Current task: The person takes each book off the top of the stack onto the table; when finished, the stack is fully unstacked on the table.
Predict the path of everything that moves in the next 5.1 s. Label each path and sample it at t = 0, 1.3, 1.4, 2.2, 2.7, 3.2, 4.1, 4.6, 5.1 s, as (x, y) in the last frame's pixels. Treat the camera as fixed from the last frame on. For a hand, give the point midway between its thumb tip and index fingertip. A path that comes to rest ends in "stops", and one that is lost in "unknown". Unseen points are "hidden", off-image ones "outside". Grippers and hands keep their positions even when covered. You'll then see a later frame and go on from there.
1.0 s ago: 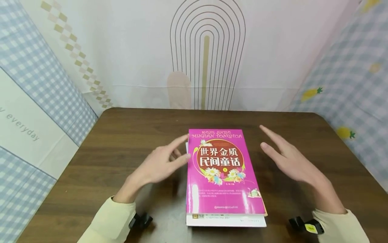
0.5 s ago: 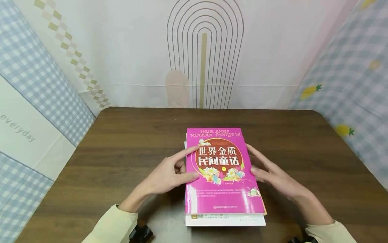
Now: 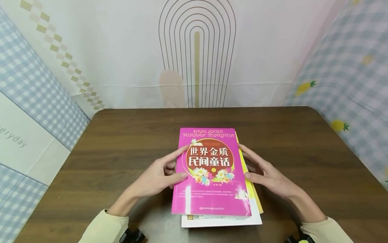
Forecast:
magenta folk tales book: (210, 169) (192, 167) (191, 166) (183, 160) (178, 156) (166, 148) (141, 142) (132, 140) (123, 139)
left hand: (189, 160) (173, 161) (173, 160) (165, 154) (160, 151) (148, 144) (125, 140) (117, 137) (109, 134)

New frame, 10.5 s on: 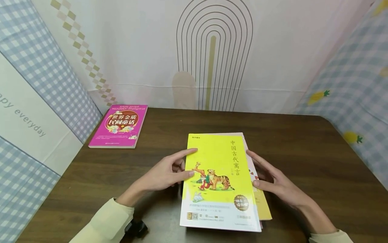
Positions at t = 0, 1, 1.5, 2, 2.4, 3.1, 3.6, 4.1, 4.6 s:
yellow book with tiger illustration: (218, 179) (212, 179) (208, 177) (203, 173) (202, 172) (190, 157) (190, 158) (190, 158) (188, 154)
left hand: (198, 161) (195, 165) (192, 163) (188, 159) (188, 157) (177, 145) (178, 147) (179, 152) (177, 151)

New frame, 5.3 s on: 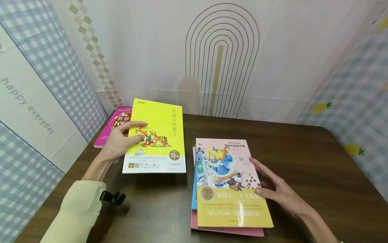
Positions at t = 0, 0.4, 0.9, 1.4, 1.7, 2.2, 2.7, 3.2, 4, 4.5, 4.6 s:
yellow book with tiger illustration: hidden (162, 139) (170, 140) (170, 140) (168, 137) (167, 133) stops

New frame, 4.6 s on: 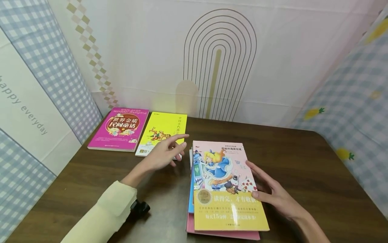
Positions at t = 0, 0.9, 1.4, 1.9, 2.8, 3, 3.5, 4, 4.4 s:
pink and gold Alice in Wonderland book: (224, 182) (224, 182) (223, 182) (220, 182) (211, 184) (211, 184) (206, 183) (203, 181) (201, 179)
left hand: (189, 140) (206, 165) (206, 167) (203, 165) (196, 165) (196, 166) (191, 165) (189, 162) (186, 161)

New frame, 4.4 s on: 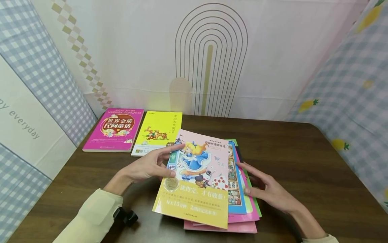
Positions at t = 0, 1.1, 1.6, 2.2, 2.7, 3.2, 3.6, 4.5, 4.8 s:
pink and gold Alice in Wonderland book: (197, 176) (195, 173) (196, 171) (194, 162) (192, 142) (191, 132) (190, 126) (195, 119) (197, 119)
stack of books with blue illustrated cover: (236, 185) (236, 185) (236, 185) (236, 185) (236, 185) (236, 185) (236, 185) (223, 177) (227, 175)
left hand: (182, 159) (182, 162) (182, 162) (179, 154) (178, 137) (178, 127) (177, 121) (184, 113) (187, 113)

